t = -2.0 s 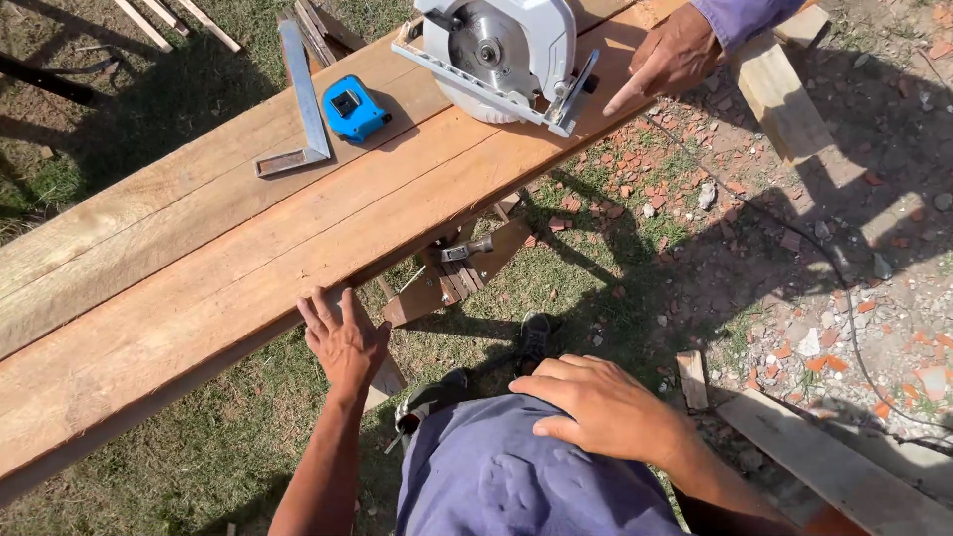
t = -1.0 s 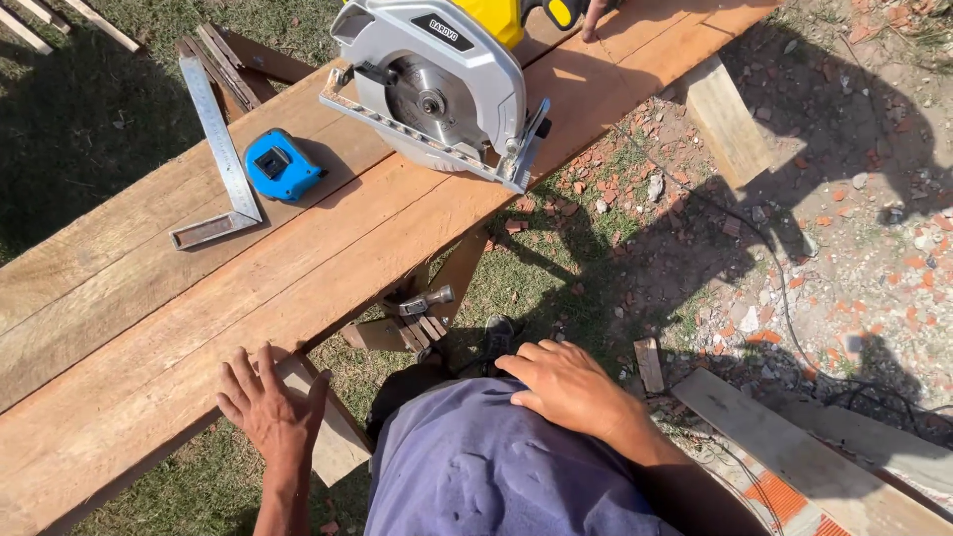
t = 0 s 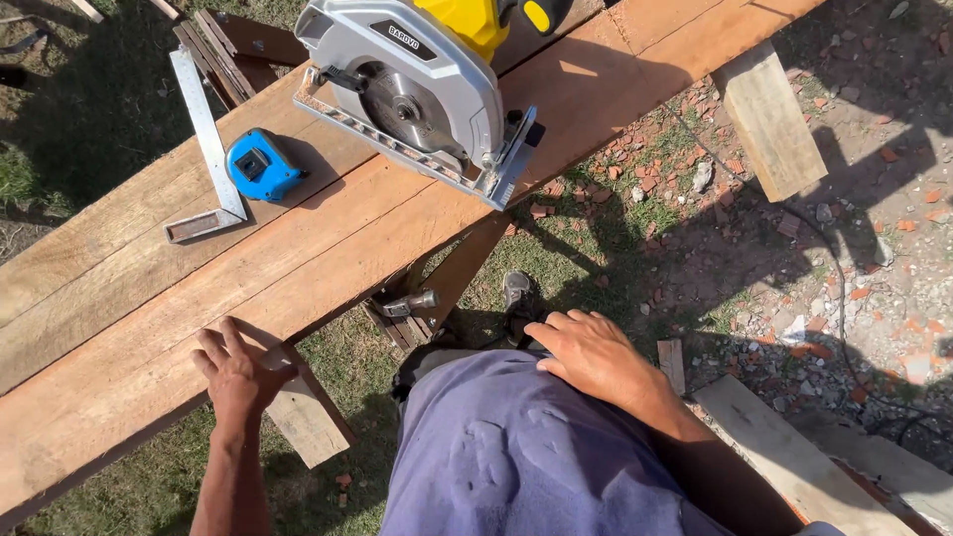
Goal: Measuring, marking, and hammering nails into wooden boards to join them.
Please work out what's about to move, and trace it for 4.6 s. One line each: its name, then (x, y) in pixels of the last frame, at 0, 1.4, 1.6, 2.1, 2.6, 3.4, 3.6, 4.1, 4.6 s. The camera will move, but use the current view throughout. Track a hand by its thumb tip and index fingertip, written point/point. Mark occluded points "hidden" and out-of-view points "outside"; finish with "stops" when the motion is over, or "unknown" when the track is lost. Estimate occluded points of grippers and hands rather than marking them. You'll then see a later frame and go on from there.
metal try square: (213, 153) (213, 153) (213, 153) (213, 153) (213, 153) (197, 253) (157, 294) (161, 303) (161, 303)
blue tape measure: (261, 165) (261, 165) (261, 165) (261, 165) (261, 165) (254, 256) (201, 304) stops
left hand: (297, 376)/(225, 323) (296, 382)/(220, 317) (296, 384)/(223, 318) (282, 355)/(223, 307) (175, 337)/(122, 307) (199, 331)/(207, 303) (184, 374)/(151, 326) (110, 366)/(68, 320) (127, 356)/(83, 313)
right hand: (541, 370)/(531, 333) (495, 311)/(500, 292) (469, 313)/(460, 286) (376, 341)/(346, 296) (324, 323)/(316, 290) (256, 285)/(224, 237) (204, 348)/(199, 280) (291, 252)/(309, 216) (286, 253)/(306, 215)

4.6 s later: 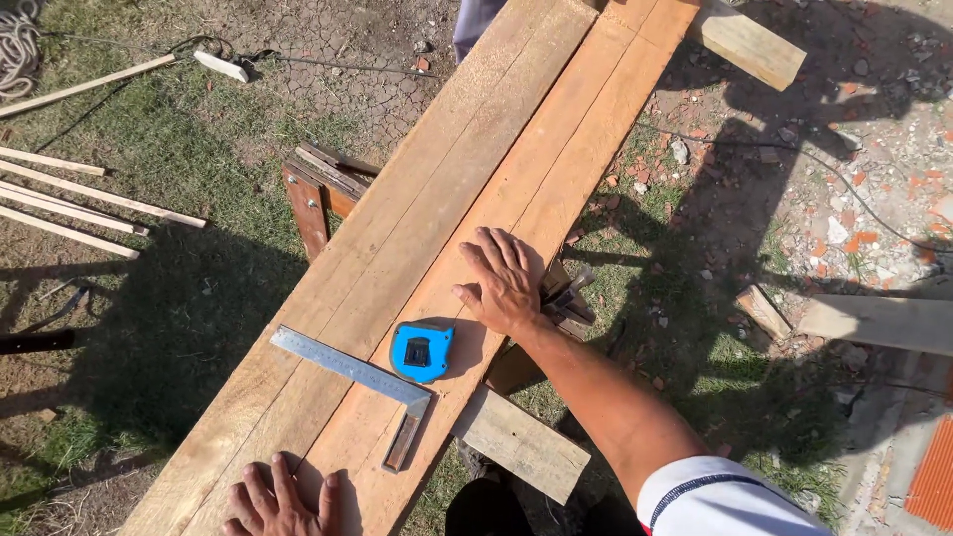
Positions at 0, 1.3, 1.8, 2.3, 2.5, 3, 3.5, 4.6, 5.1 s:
left hand: (335, 477)/(274, 456) (341, 476)/(290, 447) (342, 472)/(288, 445) (346, 469)/(293, 445) (347, 470)/(296, 443) (348, 470)/(297, 443) (348, 476)/(291, 455) stops

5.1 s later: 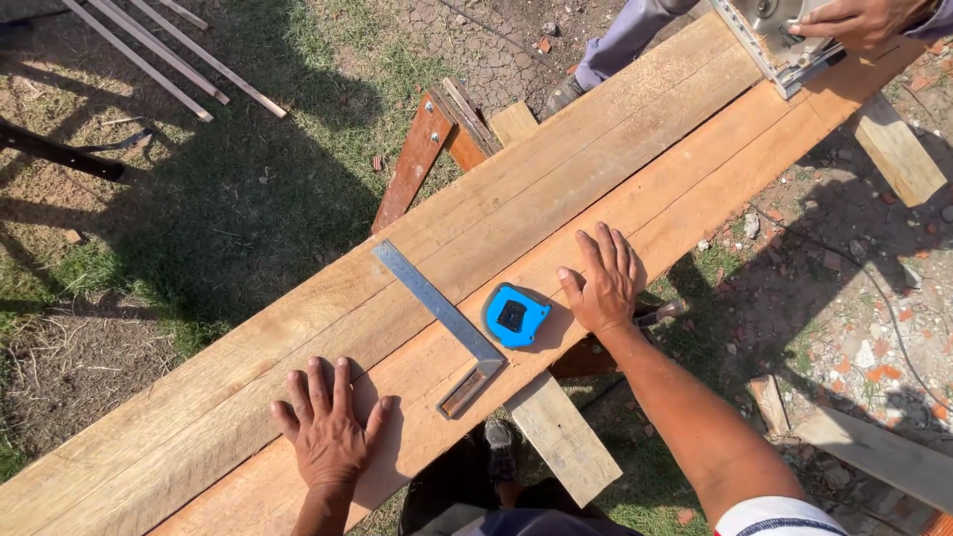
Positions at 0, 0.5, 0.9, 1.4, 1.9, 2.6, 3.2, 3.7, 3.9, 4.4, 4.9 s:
right hand: (560, 271)/(579, 232) (560, 270)/(580, 233) (560, 271)/(579, 233) (546, 247)/(552, 210) (523, 212)/(536, 176) (567, 267)/(580, 230) (559, 271)/(580, 232) stops

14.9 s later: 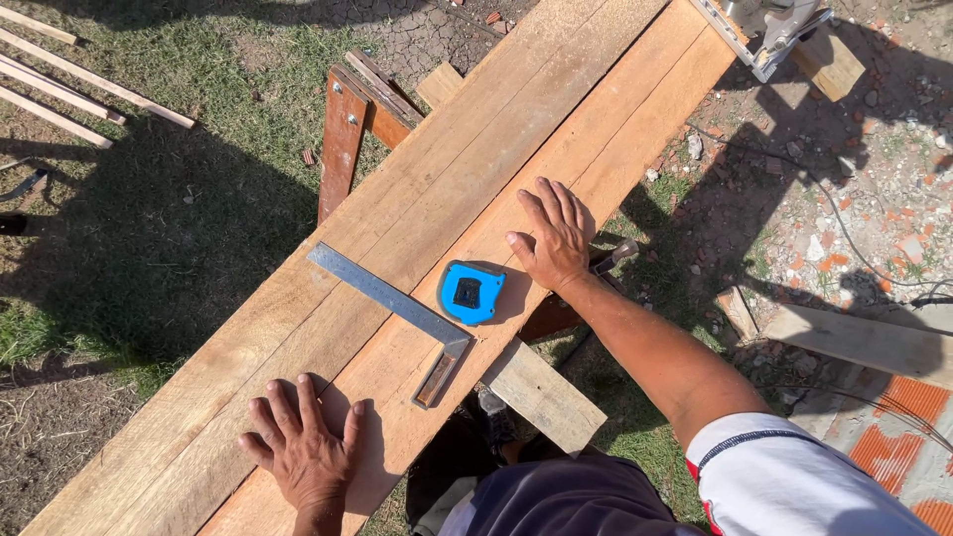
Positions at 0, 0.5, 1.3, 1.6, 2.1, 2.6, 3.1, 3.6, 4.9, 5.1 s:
left hand: (360, 407)/(300, 379) (361, 407)/(300, 379) (368, 395)/(311, 369) (370, 397)/(314, 370) (370, 395)/(316, 366) (361, 403)/(304, 373) stops

